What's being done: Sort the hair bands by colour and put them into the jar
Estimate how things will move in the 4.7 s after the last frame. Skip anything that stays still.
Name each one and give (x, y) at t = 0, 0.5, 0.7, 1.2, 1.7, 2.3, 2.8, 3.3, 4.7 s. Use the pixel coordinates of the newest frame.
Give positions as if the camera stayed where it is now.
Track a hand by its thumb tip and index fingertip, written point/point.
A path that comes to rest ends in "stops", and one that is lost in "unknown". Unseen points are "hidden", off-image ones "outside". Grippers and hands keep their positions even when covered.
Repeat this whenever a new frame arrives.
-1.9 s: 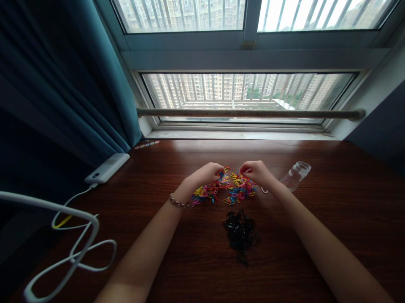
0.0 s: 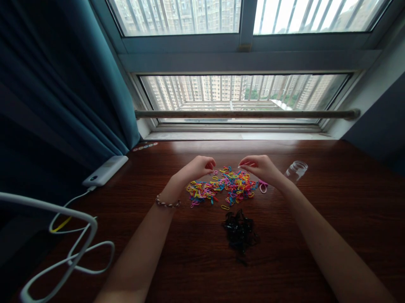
left hand: (213, 172)/(216, 169) (205, 198)/(205, 186) (211, 188)/(212, 186) (216, 182)/(222, 174) (216, 176)/(215, 178) (201, 169)/(199, 171) (197, 194)/(199, 179) (219, 181)/(222, 180) (207, 187)/(210, 174)
right hand: (242, 167)/(239, 167) (221, 204)/(212, 192) (226, 187)/(221, 187) (239, 171)/(233, 171) (241, 171)/(238, 172) (203, 223)/(190, 223) (234, 177)/(229, 173) (232, 179)/(231, 174) (227, 196)/(223, 198)

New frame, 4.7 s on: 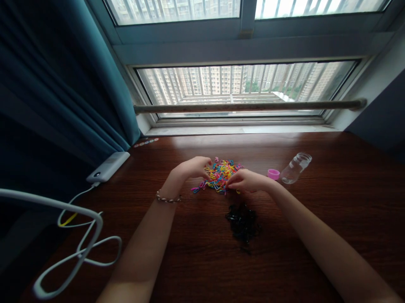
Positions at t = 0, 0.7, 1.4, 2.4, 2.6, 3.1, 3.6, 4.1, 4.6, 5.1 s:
pile of colourful hair bands: (221, 175) (229, 175) (226, 176) (227, 176) (228, 176) (226, 176) (225, 176) (229, 176) stops
left hand: (210, 180)/(212, 168) (229, 181)/(231, 172) (215, 163)/(220, 158) (198, 192)/(199, 190) (204, 189)/(206, 188) (206, 183)/(209, 182) (204, 185)/(205, 184) (208, 184)/(208, 183) (221, 161)/(222, 159) (217, 155)/(220, 158)
right hand: (230, 189)/(226, 191) (232, 179)/(228, 170) (247, 161)/(243, 159) (246, 166)/(241, 164) (244, 166)/(239, 164) (250, 192)/(244, 197) (243, 183)/(239, 185) (244, 176)/(243, 176) (236, 174)/(233, 166) (242, 168)/(244, 161)

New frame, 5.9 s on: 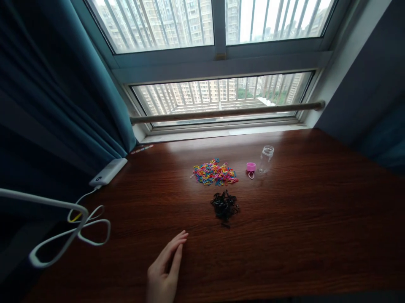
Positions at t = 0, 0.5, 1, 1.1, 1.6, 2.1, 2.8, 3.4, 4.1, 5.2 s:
small clear jar: (265, 160) (265, 160) (265, 160) (265, 160) (267, 159) (254, 184) (247, 198) (244, 202) (244, 201) (244, 199)
left hand: (181, 247)/(186, 239) (208, 252)/(219, 243) (213, 203)/(218, 199) (215, 198)/(217, 196) (221, 212)/(220, 195) (222, 213)/(223, 199) (220, 210)/(222, 208) (226, 204)/(227, 202) (226, 202)/(225, 198) (224, 200)/(225, 199)

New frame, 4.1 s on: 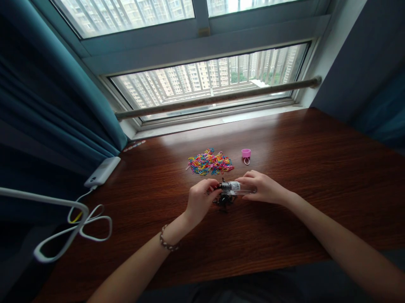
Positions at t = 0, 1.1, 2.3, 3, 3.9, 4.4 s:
bunch of black hair bands: (223, 194) (224, 195) (222, 195) (225, 195) (221, 191) (215, 193)
small clear jar: (239, 188) (238, 185) (190, 182) (198, 186) (205, 193) (203, 192)
left hand: (220, 190)/(219, 187) (217, 188)/(219, 187) (191, 188)/(187, 178) (197, 194)/(195, 182) (203, 200)/(204, 187) (204, 200)/(204, 187)
right hand: (245, 198)/(235, 183) (244, 200)/(235, 183) (197, 246)/(186, 227) (229, 204)/(224, 183) (222, 190)/(223, 187) (222, 188)/(219, 186)

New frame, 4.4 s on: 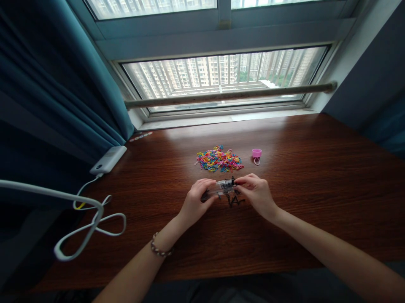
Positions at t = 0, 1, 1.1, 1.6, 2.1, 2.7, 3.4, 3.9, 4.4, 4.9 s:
bunch of black hair bands: (232, 190) (233, 194) (233, 194) (233, 194) (234, 192) (238, 192) (240, 192) (239, 194) (240, 195) (242, 196)
small clear jar: (217, 189) (196, 180) (198, 180) (222, 194) (267, 176) (266, 178) (254, 194) (254, 194) (242, 189) (205, 183)
left hand: (216, 196)/(217, 183) (205, 185)/(197, 174) (206, 186)/(199, 175) (228, 208)/(223, 190) (222, 198)/(222, 186) (232, 189)/(235, 188) (236, 190)/(235, 187) (236, 189)/(236, 188) (246, 199)/(244, 180) (213, 189)/(206, 177)
right hand: (236, 186)/(233, 184) (254, 242)/(252, 236) (250, 235)/(251, 234) (231, 210)/(229, 187) (265, 189)/(265, 172) (265, 192)/(265, 176) (260, 202)/(252, 186) (258, 204)/(250, 187) (247, 205)/(246, 187) (231, 206)/(225, 195)

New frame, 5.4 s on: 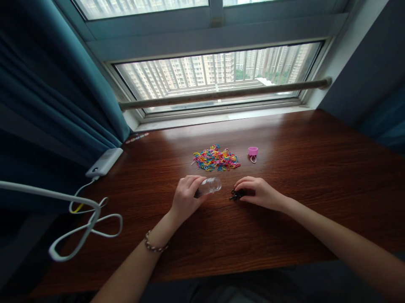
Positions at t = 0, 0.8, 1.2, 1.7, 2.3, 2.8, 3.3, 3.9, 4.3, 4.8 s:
bunch of black hair bands: (238, 194) (236, 190) (235, 187) (225, 187) (221, 187) (207, 192) (249, 182) (273, 185) (276, 188) (267, 197)
small clear jar: (208, 187) (211, 189) (214, 191) (213, 190) (212, 189) (209, 186) (248, 170) (272, 174) (266, 182) (256, 193)
left hand: (209, 193)/(206, 180) (211, 194)/(209, 182) (214, 197)/(213, 184) (215, 197)/(213, 185) (215, 196)/(211, 183) (214, 195)/(210, 181) (243, 227)/(242, 212) (239, 195)/(238, 188) (238, 188)/(237, 190) (241, 193)/(238, 189)
right hand: (241, 200)/(235, 192) (237, 192)/(235, 193) (235, 188)/(233, 187) (229, 188)/(226, 185) (230, 184)/(223, 177) (224, 194)/(223, 179) (245, 191)/(249, 167) (270, 192)/(275, 170) (274, 195)/(270, 176) (266, 201)/(256, 184)

